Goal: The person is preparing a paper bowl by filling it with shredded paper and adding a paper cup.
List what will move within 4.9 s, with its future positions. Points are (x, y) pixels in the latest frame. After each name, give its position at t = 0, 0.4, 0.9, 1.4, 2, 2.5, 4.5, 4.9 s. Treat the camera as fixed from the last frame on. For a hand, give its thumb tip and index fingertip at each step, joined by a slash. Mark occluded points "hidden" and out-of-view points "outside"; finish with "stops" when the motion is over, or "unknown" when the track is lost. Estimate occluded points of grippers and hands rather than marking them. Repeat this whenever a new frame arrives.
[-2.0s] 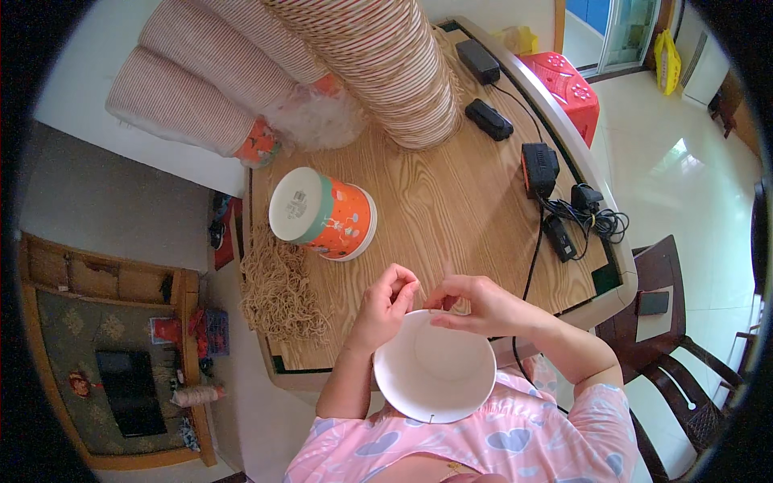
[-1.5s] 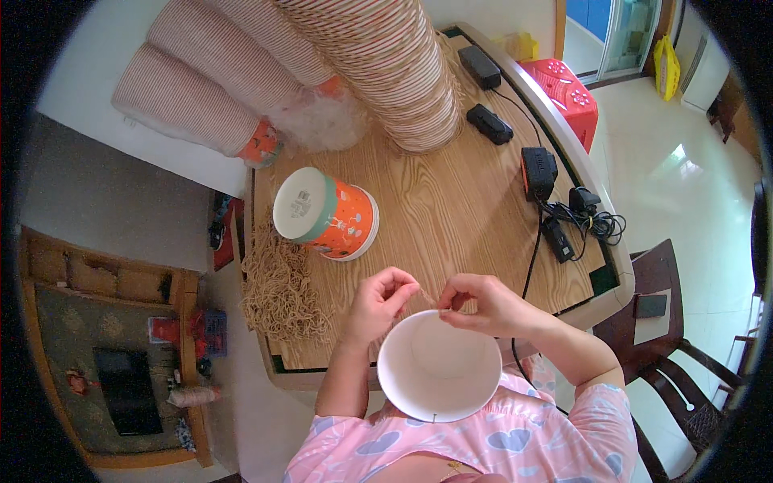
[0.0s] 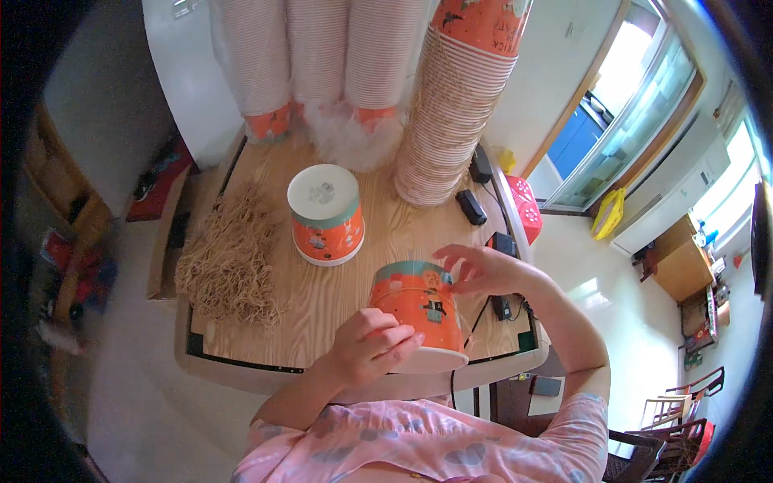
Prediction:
orange paper bucket with white inside: (417, 316) (418, 274) (409, 273) (564, 24) outside (492, 8) (485, 11) (484, 8)
piece of tan twine: (413, 290) (404, 279) (393, 264) hidden hidden hidden hidden hidden
left hand: (406, 346)/(417, 339) (401, 334)/(416, 323) (410, 326)/(425, 305) (409, 315)/(417, 301) (402, 310)/(402, 304) (403, 313)/(403, 309) (477, 78)/(476, 60) (479, 79)/(476, 61)
right hand: (450, 290)/(436, 263) (481, 256)/(479, 244) (463, 278)/(461, 241) (645, 80)/(652, 54) outside outside outside outside

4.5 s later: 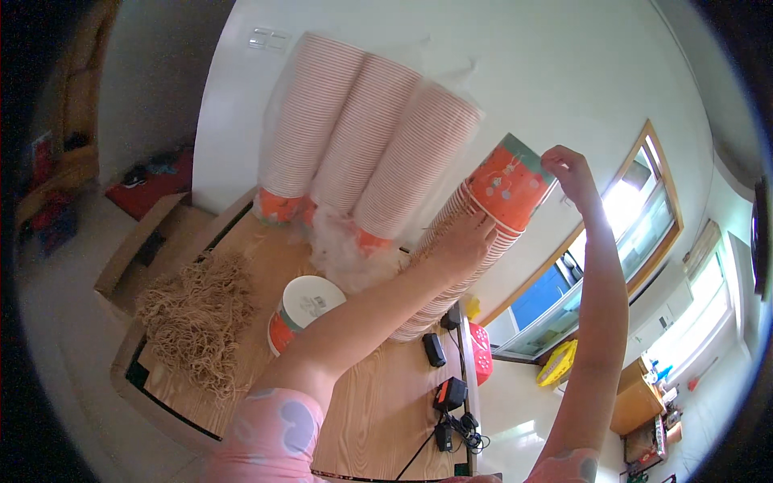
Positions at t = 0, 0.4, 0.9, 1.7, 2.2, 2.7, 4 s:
orange paper bucket with white inside: (304, 308) (304, 308) (304, 308) (304, 308) (315, 320) (316, 320) (321, 314)
left hand: (485, 246)/(489, 229) (486, 247)/(488, 230) (487, 249)/(491, 232) (260, 323)/(260, 314) (269, 319)/(271, 322) (274, 322)/(274, 322) (276, 318)/(278, 316)
right hand: (547, 165)/(544, 163) (550, 166)/(547, 163) (550, 171)/(549, 167) (405, 312)/(408, 306) (341, 341)/(336, 345) stops

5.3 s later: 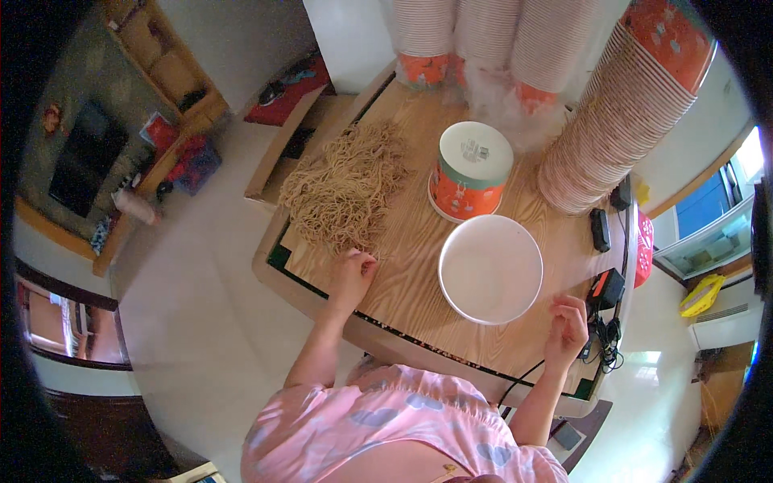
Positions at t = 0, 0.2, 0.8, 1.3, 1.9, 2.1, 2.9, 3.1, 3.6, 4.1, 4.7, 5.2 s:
orange paper bucket with white inside: (490, 269) (490, 269) (490, 269) (490, 269) (490, 269) (490, 269) (490, 269) (490, 269) (490, 269) (490, 269) (476, 288) (464, 283)
piece of tan twine: hidden hidden (372, 243) (374, 158) (317, 179) (344, 187) (400, 184) (395, 205) (488, 198) (523, 232) (512, 253) (511, 261)
left hand: (371, 265)/(370, 261) (370, 256)/(371, 252) (377, 251)/(381, 246) (318, 126)/(323, 121) (289, 108)/(295, 108) (347, 143)/(350, 141) (355, 195)/(360, 190) (335, 204)/(333, 195) (494, 209)/(499, 191) (516, 239)/(510, 234) (505, 256)/(503, 251) (505, 263)/(505, 260)
right hand: (556, 310)/(552, 313) (557, 319)/(551, 322) (552, 325)/(545, 327) (550, 326)/(545, 327) (548, 327)/(543, 330) (536, 324)/(534, 322) (461, 181)/(461, 175) (459, 194)/(462, 186) (503, 201)/(507, 197) (532, 234)/(538, 229) (526, 274)/(529, 255) (514, 283)/(521, 263)

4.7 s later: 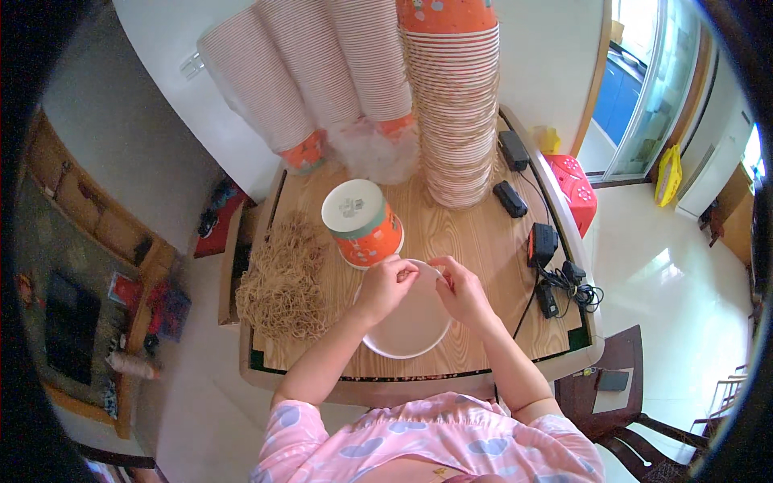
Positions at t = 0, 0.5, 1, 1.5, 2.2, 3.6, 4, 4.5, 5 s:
right hand: (441, 280)/(435, 263) (435, 292)/(432, 273) (434, 289)/(431, 278) (432, 274)/(427, 278) stops

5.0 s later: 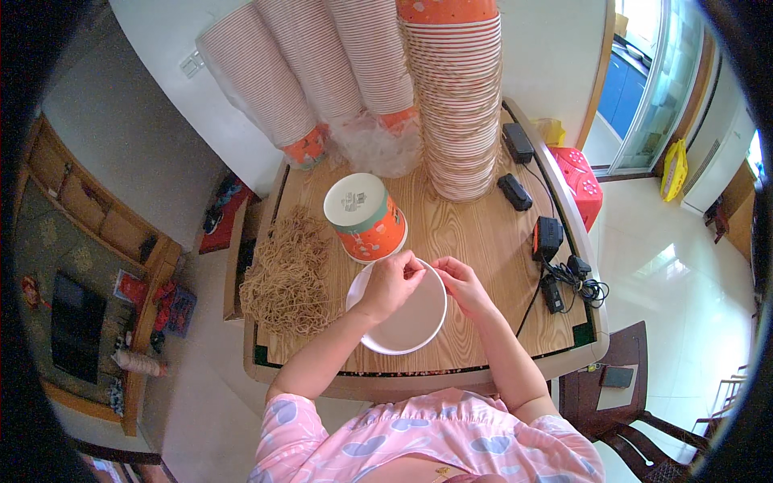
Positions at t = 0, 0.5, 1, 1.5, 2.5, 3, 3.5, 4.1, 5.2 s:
orange paper bucket with white inside: (399, 309) (399, 309) (399, 309) (399, 310) (396, 307) (434, 308) (435, 317) (447, 320) (436, 330)
piece of tan twine: (429, 268) (429, 268) (429, 267) (429, 268) (411, 255) (431, 256) (432, 264) (418, 269) (408, 287)
left hand: (423, 271)/(418, 272) (424, 274)/(417, 274) (424, 273)/(418, 273) (424, 272)/(418, 271) (420, 261)/(417, 255) (426, 260)/(421, 259) (432, 261)/(427, 263) (411, 259)/(413, 263) (403, 277)/(408, 276)
right hand: (434, 268)/(429, 268) (435, 268)/(430, 269) (434, 265)/(429, 269) (434, 266)/(430, 271) (416, 255)/(418, 249) (447, 263)/(438, 249) (437, 272)/(436, 259) (431, 275)/(427, 265) (413, 289)/(413, 281)

